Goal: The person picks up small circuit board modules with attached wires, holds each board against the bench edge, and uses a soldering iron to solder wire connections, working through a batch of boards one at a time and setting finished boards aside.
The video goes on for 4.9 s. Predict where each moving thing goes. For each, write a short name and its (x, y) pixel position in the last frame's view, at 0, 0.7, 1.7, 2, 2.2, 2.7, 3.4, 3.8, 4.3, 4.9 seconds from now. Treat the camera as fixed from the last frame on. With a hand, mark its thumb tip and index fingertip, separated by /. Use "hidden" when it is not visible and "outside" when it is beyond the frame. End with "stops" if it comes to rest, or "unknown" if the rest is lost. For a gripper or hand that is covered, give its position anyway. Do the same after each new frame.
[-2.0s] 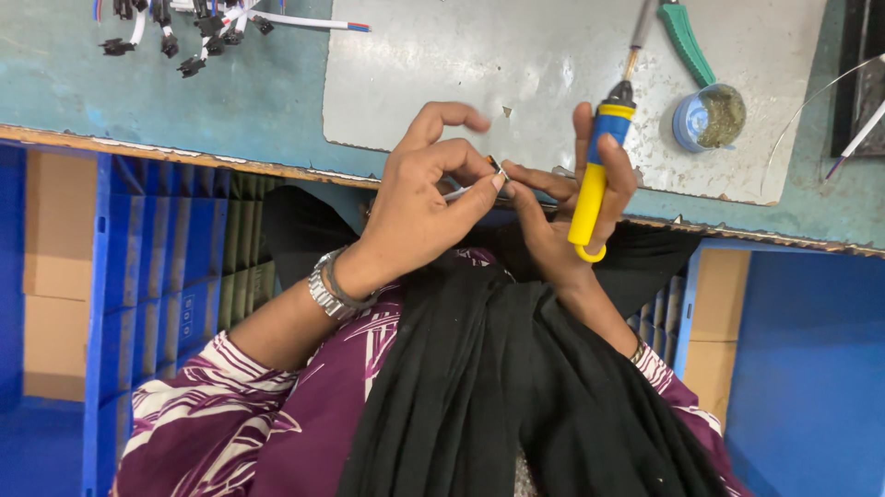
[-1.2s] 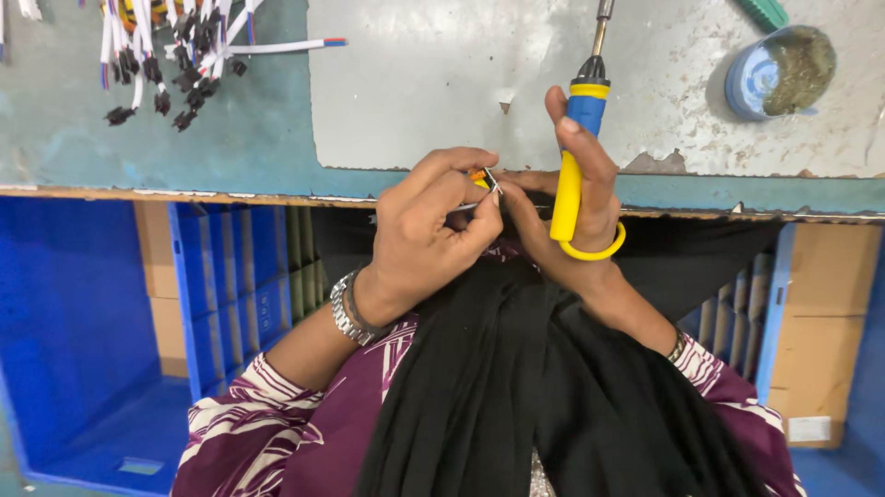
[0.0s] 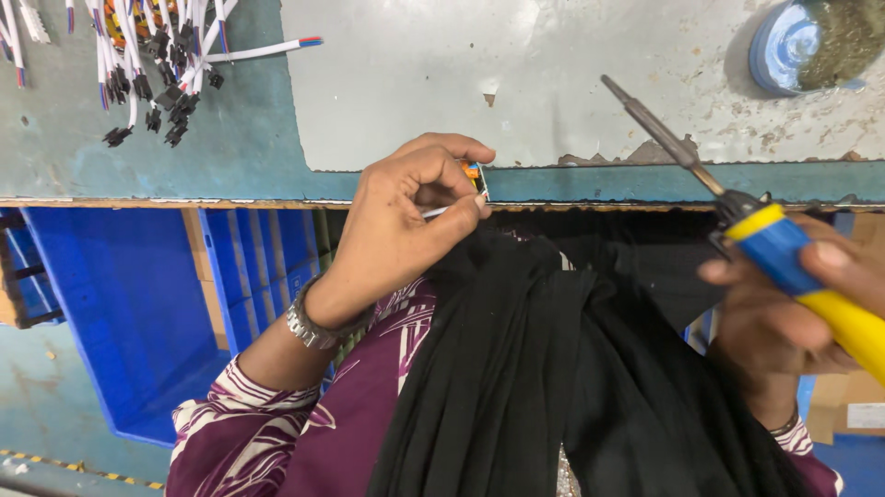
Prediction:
yellow and blue soldering iron: (758, 232) (747, 211) (686, 203) (679, 203) (676, 201) (672, 199) (655, 205) (648, 211) (654, 212) (665, 213)
left hand: (476, 203)/(469, 208) (472, 195)/(462, 205) (472, 192)/(465, 200) (468, 194)/(461, 202) (468, 193)/(461, 202) (467, 194)/(462, 201) (463, 195)/(456, 197) (460, 199)/(448, 200) (460, 199)/(447, 198) (462, 197)/(452, 204)
right hand: (801, 317)/(836, 239) (831, 226)/(774, 209) (754, 200)/(706, 200) (750, 198)/(698, 195) (744, 196)/(695, 192) (738, 193)/(689, 193) (719, 195)/(667, 195) (707, 202)/(665, 199) (715, 206)/(674, 199) (727, 215)/(681, 205)

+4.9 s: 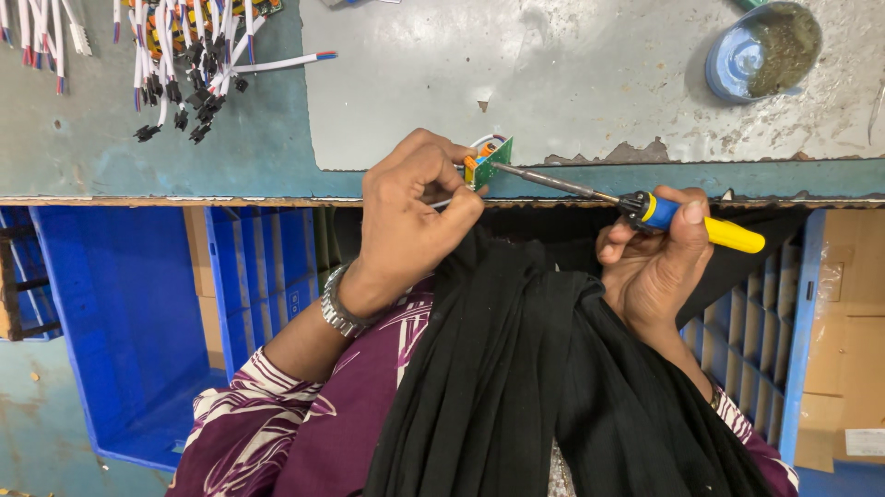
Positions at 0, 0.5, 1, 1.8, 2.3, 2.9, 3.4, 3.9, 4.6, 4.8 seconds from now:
yellow and blue soldering iron: (647, 208) (653, 209) (645, 211) (638, 210) (642, 220) (639, 227) (640, 228) (645, 221) outside outside
small green circuit board with white wire: (488, 162) (495, 163) (490, 160) (490, 157) (490, 156) (490, 154) (488, 151) (486, 150) (412, 166) (369, 174)
left hand: (464, 187)/(455, 193) (465, 178)/(463, 188) (471, 178)/(466, 187) (470, 179)/(462, 185) (469, 177)/(461, 183) (468, 180)/(457, 187) (467, 179)/(458, 185) (468, 177)/(458, 181) (398, 190)/(394, 187) (361, 193)/(351, 190)
right hand: (702, 207)/(662, 202) (709, 212)/(670, 203) (697, 209)/(665, 201) (686, 205)/(658, 202) (687, 224)/(670, 215) (681, 238)/(675, 222) (681, 240)/(678, 224) (693, 230)/(687, 215) outside outside

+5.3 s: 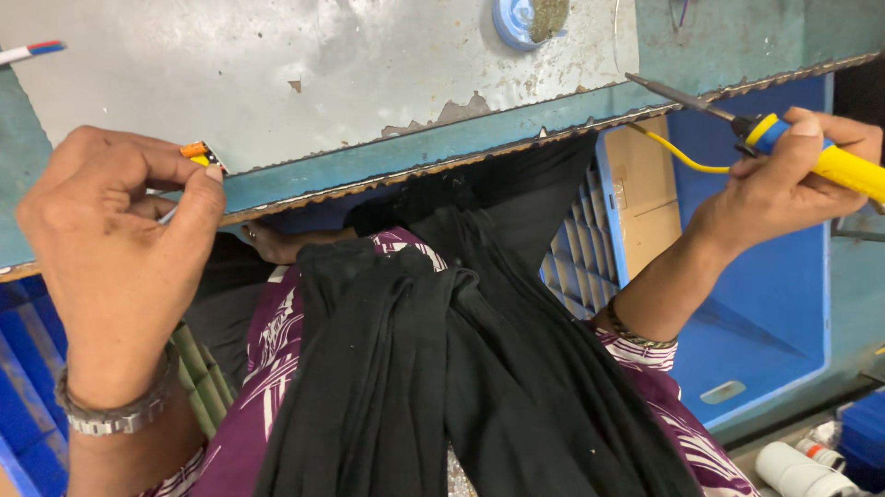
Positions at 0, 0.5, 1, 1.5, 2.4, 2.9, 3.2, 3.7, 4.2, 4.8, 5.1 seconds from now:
yellow and blue soldering iron: (763, 134) (750, 121) (760, 91) (646, 28) (461, 127) (456, 122) (458, 120) (455, 120) stops
small green circuit board with white wire: (205, 156) (220, 149) (214, 160) (227, 158) (248, 156) (254, 149) stops
right hand: (812, 121)/(799, 127) (797, 107)/(788, 108) (811, 114)/(782, 127) (729, 61)/(680, 78) (485, 108)/(469, 115) (479, 102)/(464, 112) (480, 98)/(464, 113) (475, 98)/(462, 111) (471, 98)/(458, 111) stops

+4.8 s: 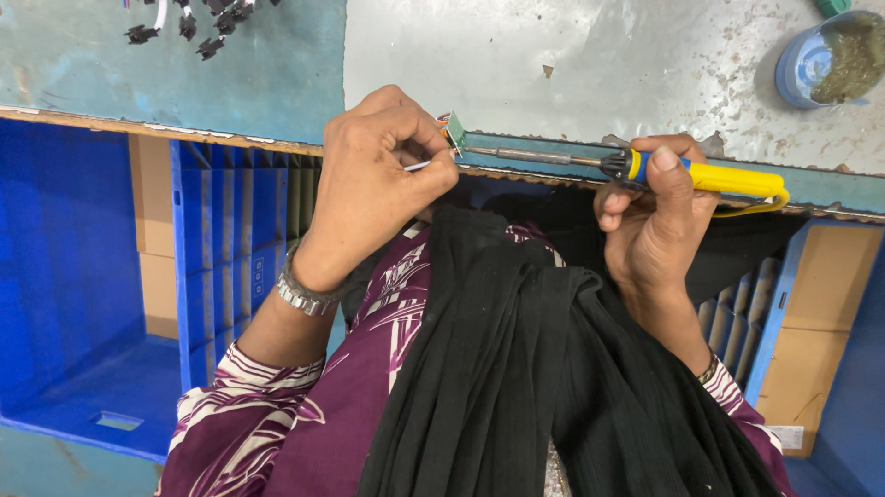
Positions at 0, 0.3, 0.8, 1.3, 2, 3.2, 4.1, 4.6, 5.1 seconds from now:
yellow and blue soldering iron: (635, 166) (632, 166) (634, 170) (628, 169) (628, 168) (625, 160) (685, 104) (566, 80) (670, 95)
small green circuit board with white wire: (451, 131) (449, 131) (453, 134) (450, 133) (447, 133) (447, 131) (454, 108) (453, 101) (451, 95)
left hand: (443, 157)/(436, 154) (442, 157)/(434, 152) (445, 162)/(437, 159) (442, 162)/(433, 160) (442, 161)/(435, 159) (440, 157)/(434, 155) (440, 114)/(421, 113) unknown
right hand: (667, 152)/(643, 158) (665, 152)/(641, 158) (665, 156)/(642, 162) (658, 154)/(637, 161) (656, 156)/(637, 160) (653, 144)/(634, 152) (696, 135)/(709, 81) (513, 112)/(563, 59) (617, 124)/(658, 93)

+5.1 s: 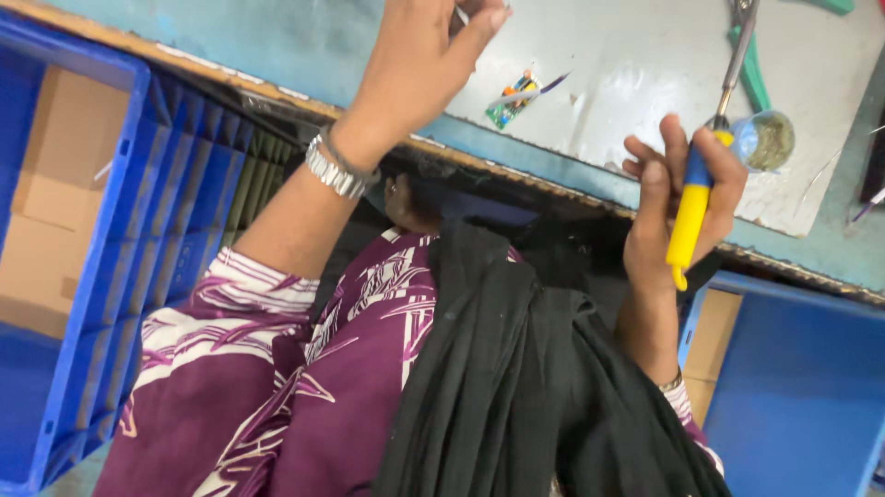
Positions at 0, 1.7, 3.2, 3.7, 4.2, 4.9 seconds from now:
yellow and blue soldering iron: (708, 149) (782, 215) (723, 273) (661, 269) (656, 261) (653, 259)
small green circuit board with white wire: (513, 101) (513, 101) (551, 138) stops
right hand: (654, 165)/(699, 145) (757, 247)/(810, 209) (748, 282)/(745, 264) (662, 275)/(685, 256) (652, 266)/(672, 251) (645, 261)/(667, 248)

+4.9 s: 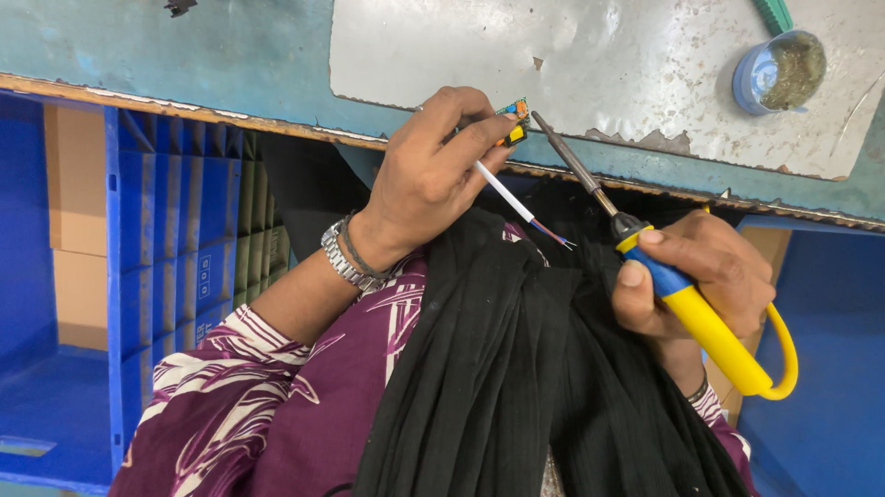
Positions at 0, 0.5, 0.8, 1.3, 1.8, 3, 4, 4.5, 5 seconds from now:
yellow and blue soldering iron: (643, 246) (637, 245) (637, 250) (631, 254) (622, 254) (608, 251) (665, 229) (653, 225) (643, 239)
small green circuit board with white wire: (512, 123) (512, 122) (511, 127) (508, 125) (508, 123) (507, 120) (469, 107) (471, 101) (484, 127)
left hand: (505, 150)/(508, 119) (506, 150)/(508, 118) (504, 154)/(506, 125) (504, 151)/(502, 123) (506, 150)/(504, 122) (505, 145)/(502, 118) (440, 95)/(454, 51) (447, 90)/(444, 50) (473, 109)/(473, 111)
right hand: (634, 250)/(658, 232) (623, 250)/(648, 232) (618, 255)/(642, 243) (617, 256)/(642, 243) (609, 253)/(631, 244) (597, 249)/(612, 244) (661, 238)/(688, 213) (649, 234)/(678, 207) (637, 251)/(661, 216)

